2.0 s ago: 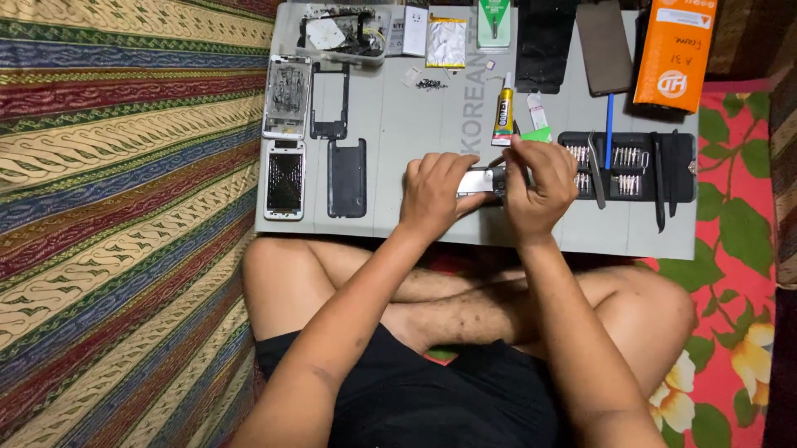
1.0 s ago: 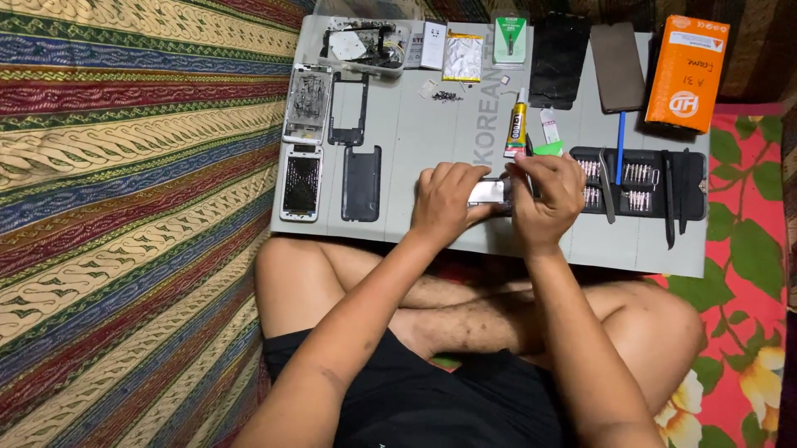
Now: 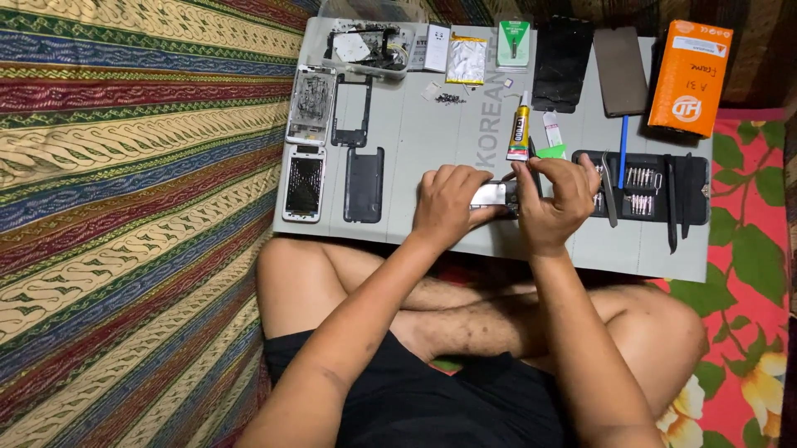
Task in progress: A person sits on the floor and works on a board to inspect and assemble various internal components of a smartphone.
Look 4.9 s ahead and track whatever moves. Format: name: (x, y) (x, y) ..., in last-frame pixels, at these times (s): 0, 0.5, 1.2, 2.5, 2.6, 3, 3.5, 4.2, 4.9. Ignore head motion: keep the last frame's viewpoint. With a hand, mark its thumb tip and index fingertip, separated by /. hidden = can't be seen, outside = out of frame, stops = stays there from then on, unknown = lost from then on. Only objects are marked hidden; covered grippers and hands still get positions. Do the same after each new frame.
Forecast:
thin brown precision screwdriver: (519, 172) (521, 167) (532, 172) (554, 175) (556, 176) (558, 177) (538, 182) (555, 171) (542, 172)
left hand: (502, 210)/(489, 176) (502, 210)/(491, 176) (502, 205)/(489, 175) (375, 185)/(375, 184) (375, 185)/(374, 183) (373, 187)/(374, 184) (398, 182)/(397, 178) (489, 208)/(480, 179) (493, 211)/(485, 182)
right hand: (512, 161)/(530, 165) (524, 160)/(529, 159) (545, 162)/(556, 160) (578, 168)/(595, 166) (581, 168)/(596, 168) (580, 170)/(595, 168) (539, 172)/(549, 172) (557, 170)/(587, 159) (543, 171)/(564, 158)

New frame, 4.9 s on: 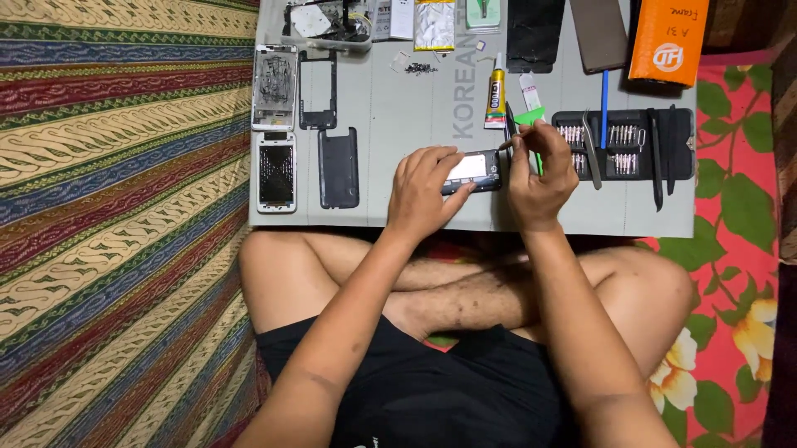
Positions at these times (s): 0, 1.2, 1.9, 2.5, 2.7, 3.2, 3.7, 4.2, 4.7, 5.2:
right hand: (519, 138)/(538, 121) (507, 127)/(523, 127) (511, 125)/(526, 122) (505, 127)/(514, 119) (502, 129)/(514, 118) (505, 126)/(510, 117) (510, 128)/(513, 117) (507, 126)/(516, 118) (506, 128)/(520, 111) (527, 122)/(548, 107)

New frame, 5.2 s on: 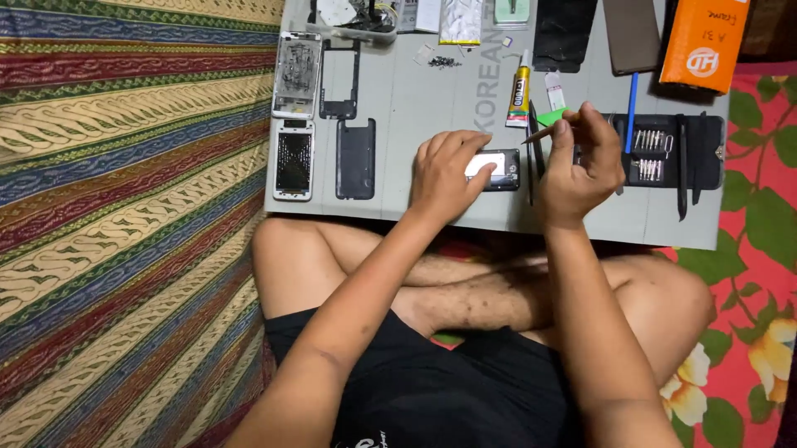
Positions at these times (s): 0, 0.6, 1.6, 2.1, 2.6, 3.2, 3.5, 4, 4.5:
thin brown precision screwdriver: (550, 131) (553, 133) (576, 138) (568, 136) (562, 140) (546, 152) (538, 152) (534, 154) (530, 150)
left hand: (492, 166)/(488, 139) (515, 158)/(516, 147) (442, 161)/(441, 158) (357, 162)/(356, 158) (364, 158)/(365, 151) (463, 189)/(456, 167) (502, 182)/(496, 154) (513, 174)/(512, 150) (503, 176)/(507, 154)
right hand: (562, 119)/(586, 105) (571, 119)/(594, 107) (590, 127)/(614, 116) (584, 131)/(608, 116) (579, 133)/(598, 117) (558, 139)/(573, 132) (552, 139)/(565, 134) (541, 142)/(549, 139) (524, 135)/(542, 137)

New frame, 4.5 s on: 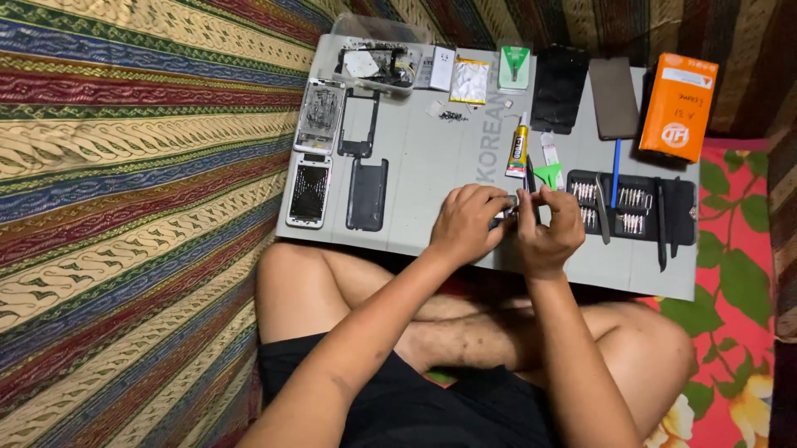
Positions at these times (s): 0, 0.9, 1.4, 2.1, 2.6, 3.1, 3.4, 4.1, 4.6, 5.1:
left hand: (502, 223)/(507, 204) (506, 214)/(527, 203) (517, 214)/(530, 200) (516, 214)/(530, 197) (512, 213)/(536, 198) (511, 214)/(532, 196) (515, 215)/(534, 196) (506, 216)/(525, 194) (501, 230)/(514, 196) (508, 229)/(512, 201)

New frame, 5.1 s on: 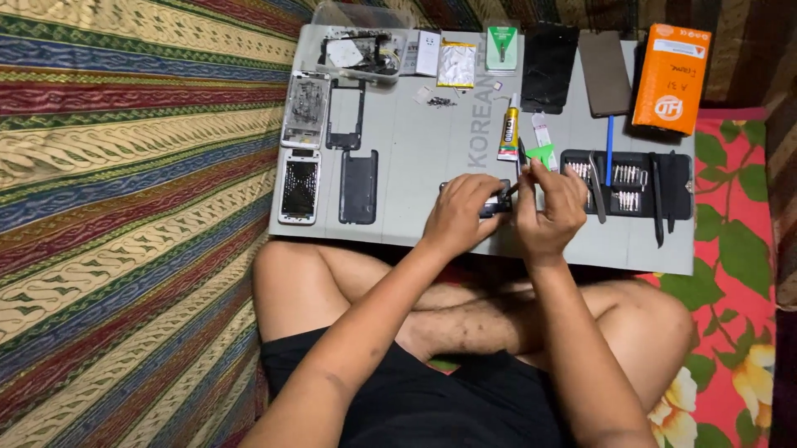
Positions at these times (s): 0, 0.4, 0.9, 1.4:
left hand: (500, 215)/(502, 186) (501, 216)/(503, 189) (503, 206)/(502, 190) (479, 196)/(477, 190)
right hand: (522, 171)/(530, 159) (528, 172)/(543, 161) (533, 170)/(551, 159) (542, 174)/(564, 163)

